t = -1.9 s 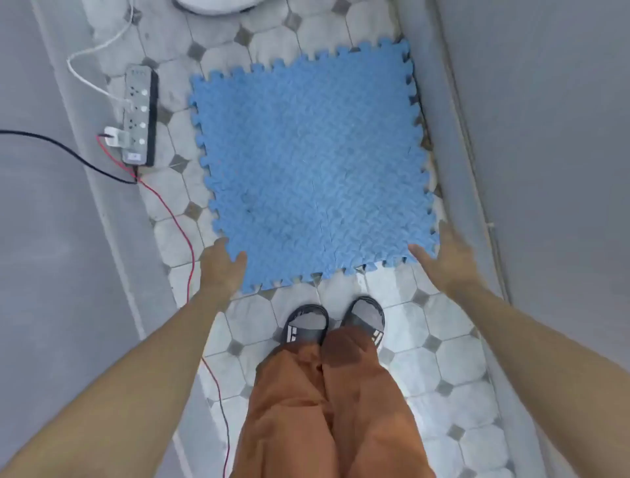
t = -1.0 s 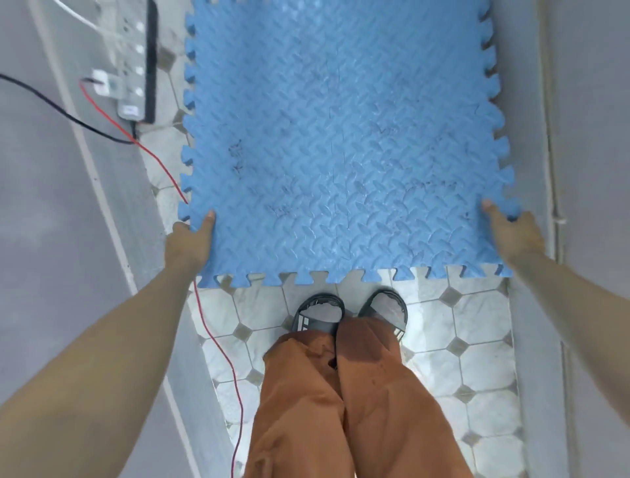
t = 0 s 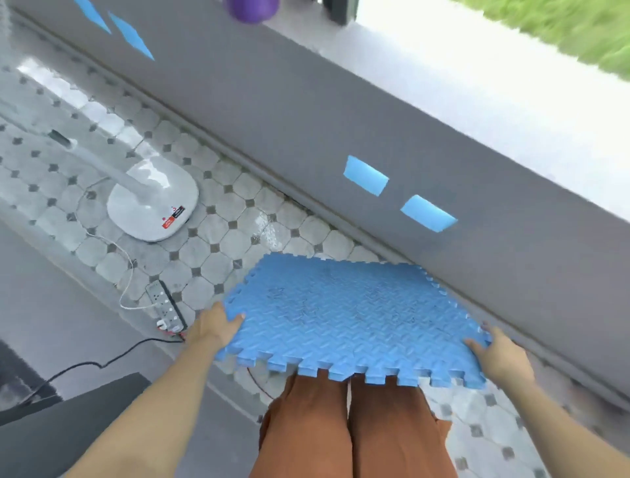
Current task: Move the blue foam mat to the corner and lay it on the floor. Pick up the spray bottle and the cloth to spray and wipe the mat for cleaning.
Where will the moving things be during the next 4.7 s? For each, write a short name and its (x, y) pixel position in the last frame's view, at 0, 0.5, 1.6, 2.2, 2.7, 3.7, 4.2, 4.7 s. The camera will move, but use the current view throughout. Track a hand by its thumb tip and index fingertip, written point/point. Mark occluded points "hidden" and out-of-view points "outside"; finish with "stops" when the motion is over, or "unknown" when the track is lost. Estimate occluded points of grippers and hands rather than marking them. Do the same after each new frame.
blue foam mat: (349, 310) (502, 410) outside (512, 466) (499, 455) stops
left hand: (243, 312)/(222, 308) (440, 319)/(418, 291) (550, 414)/(553, 401) (511, 395)/(517, 378) (533, 431)/(553, 424) outside unknown
right hand: (467, 339)/(484, 330) outside outside outside outside unknown

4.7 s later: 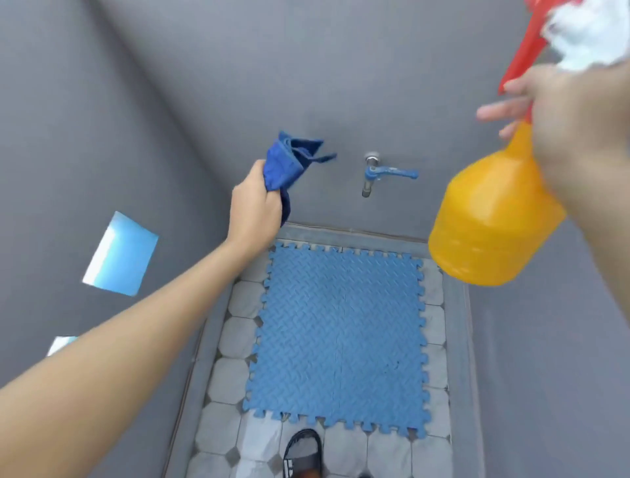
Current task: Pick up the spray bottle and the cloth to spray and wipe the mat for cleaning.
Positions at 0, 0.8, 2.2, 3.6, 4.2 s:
dark blue cloth: hidden (271, 317) (285, 343) stops
orange spray bottle: hidden (356, 362) (353, 385) (390, 413) (375, 429)

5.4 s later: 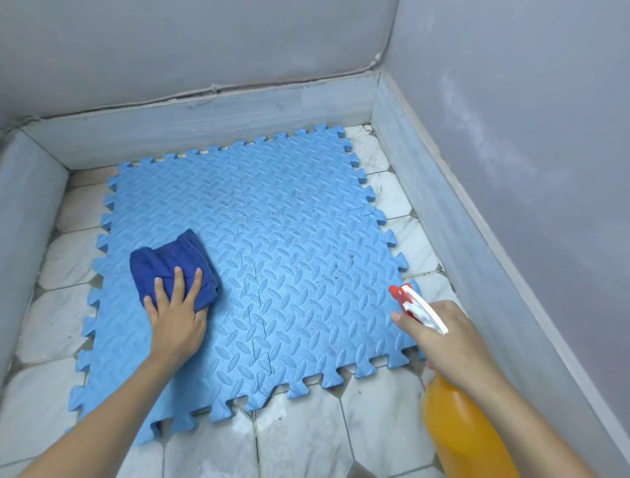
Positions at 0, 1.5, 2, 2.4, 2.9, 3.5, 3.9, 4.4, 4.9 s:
dark blue cloth: (174, 271) (239, 256) (348, 277) (343, 283) (310, 284) (207, 253) (231, 237) (180, 186) (139, 182)
orange spray bottle: (458, 404) (466, 372) (493, 358) (490, 369) stops
left hand: (201, 305)/(196, 272) (262, 290)/(260, 258) (367, 323)/(374, 283) (353, 327)/(365, 288) (308, 315)/(320, 280) (245, 272)/(235, 243) (265, 249)/(248, 221) (204, 190)/(196, 175) (154, 182)/(146, 167)
right hand: (395, 311)/(420, 340) (477, 311)/(471, 293) (519, 332)/(531, 332) (483, 435)/(524, 448) (381, 345)/(404, 290) (310, 230)/(323, 203) (299, 224)/(306, 201) (304, 222)/(310, 203) (304, 222)/(311, 203)

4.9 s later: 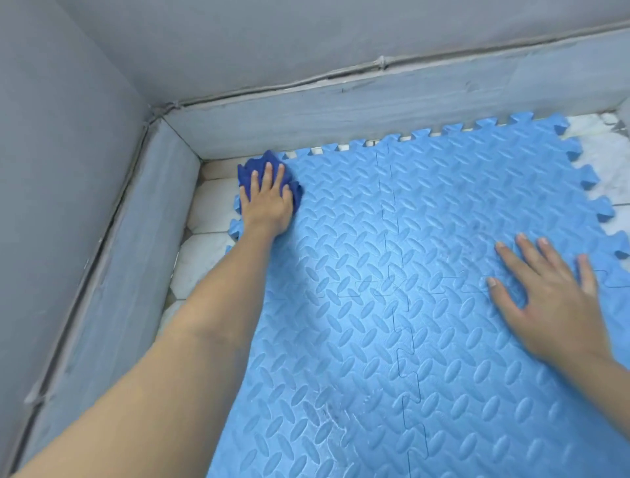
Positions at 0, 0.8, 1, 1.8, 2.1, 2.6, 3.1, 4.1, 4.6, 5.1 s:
dark blue cloth: (269, 185) (308, 227) (388, 232) (518, 163) (567, 188) (517, 290) (545, 251) (229, 401) (301, 418) (343, 435)
left hand: (285, 187)/(278, 166) (331, 243)/(330, 215) (411, 251)/(418, 219) (544, 176)/(539, 148) (576, 222)/(590, 190) (522, 340)/(542, 303) (562, 280)/(571, 241) (252, 420)/(238, 374) (265, 408)/(255, 362) outside/(380, 435)
right hand: (495, 282)/(503, 247) (498, 282)/(505, 249) (496, 282)/(503, 248) (626, 317)/outside (625, 314)/outside (629, 321)/outside (624, 325)/outside (423, 411)/(434, 358) (563, 449)/(574, 386) (605, 464)/(627, 409)

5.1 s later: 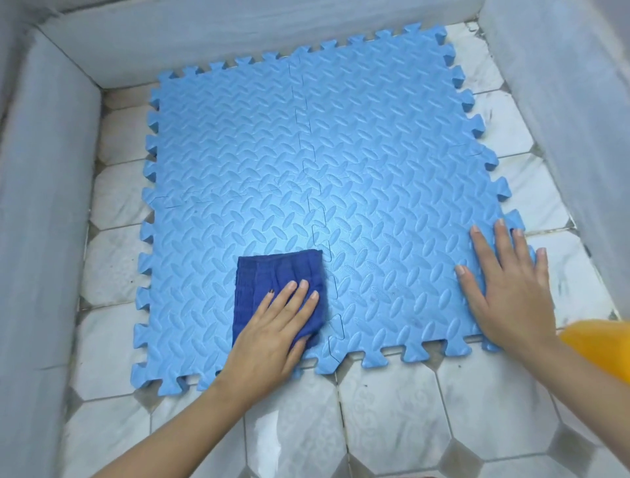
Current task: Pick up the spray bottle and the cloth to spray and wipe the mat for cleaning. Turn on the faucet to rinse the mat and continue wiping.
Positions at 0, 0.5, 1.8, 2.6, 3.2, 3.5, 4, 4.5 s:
dark blue cloth: (279, 296) (401, 294) (318, 153) (332, 219) (317, 177) stops
left hand: (306, 333)/(312, 294) (434, 340)/(434, 296) (327, 182)/(313, 157) (345, 220)/(333, 182) (233, 43)/outside outside outside outside
right hand: (465, 266)/(480, 231) (484, 261)/(480, 229) (509, 264)/(517, 236) (376, 203)/(380, 166) outside unknown

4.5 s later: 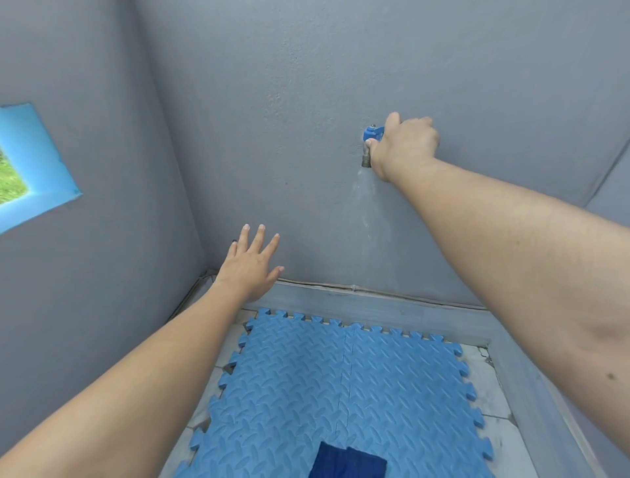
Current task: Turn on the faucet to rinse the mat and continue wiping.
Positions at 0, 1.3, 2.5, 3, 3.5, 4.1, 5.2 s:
dark blue cloth: (348, 464) (348, 464) (306, 354) (339, 370) (290, 331) (384, 343) (429, 389)
left hand: (282, 263)/(276, 230) (293, 353)/(289, 311) (303, 357)/(298, 341) (349, 393)/(353, 370) (295, 335)/(289, 321) (389, 361)/(391, 340) (439, 403)/(440, 383)
right hand: (374, 136)/(399, 128) (383, 353)/(399, 316) (432, 463)/(441, 438) (431, 463)/(441, 438) (433, 463)/(441, 440) (432, 464)/(440, 440) outside

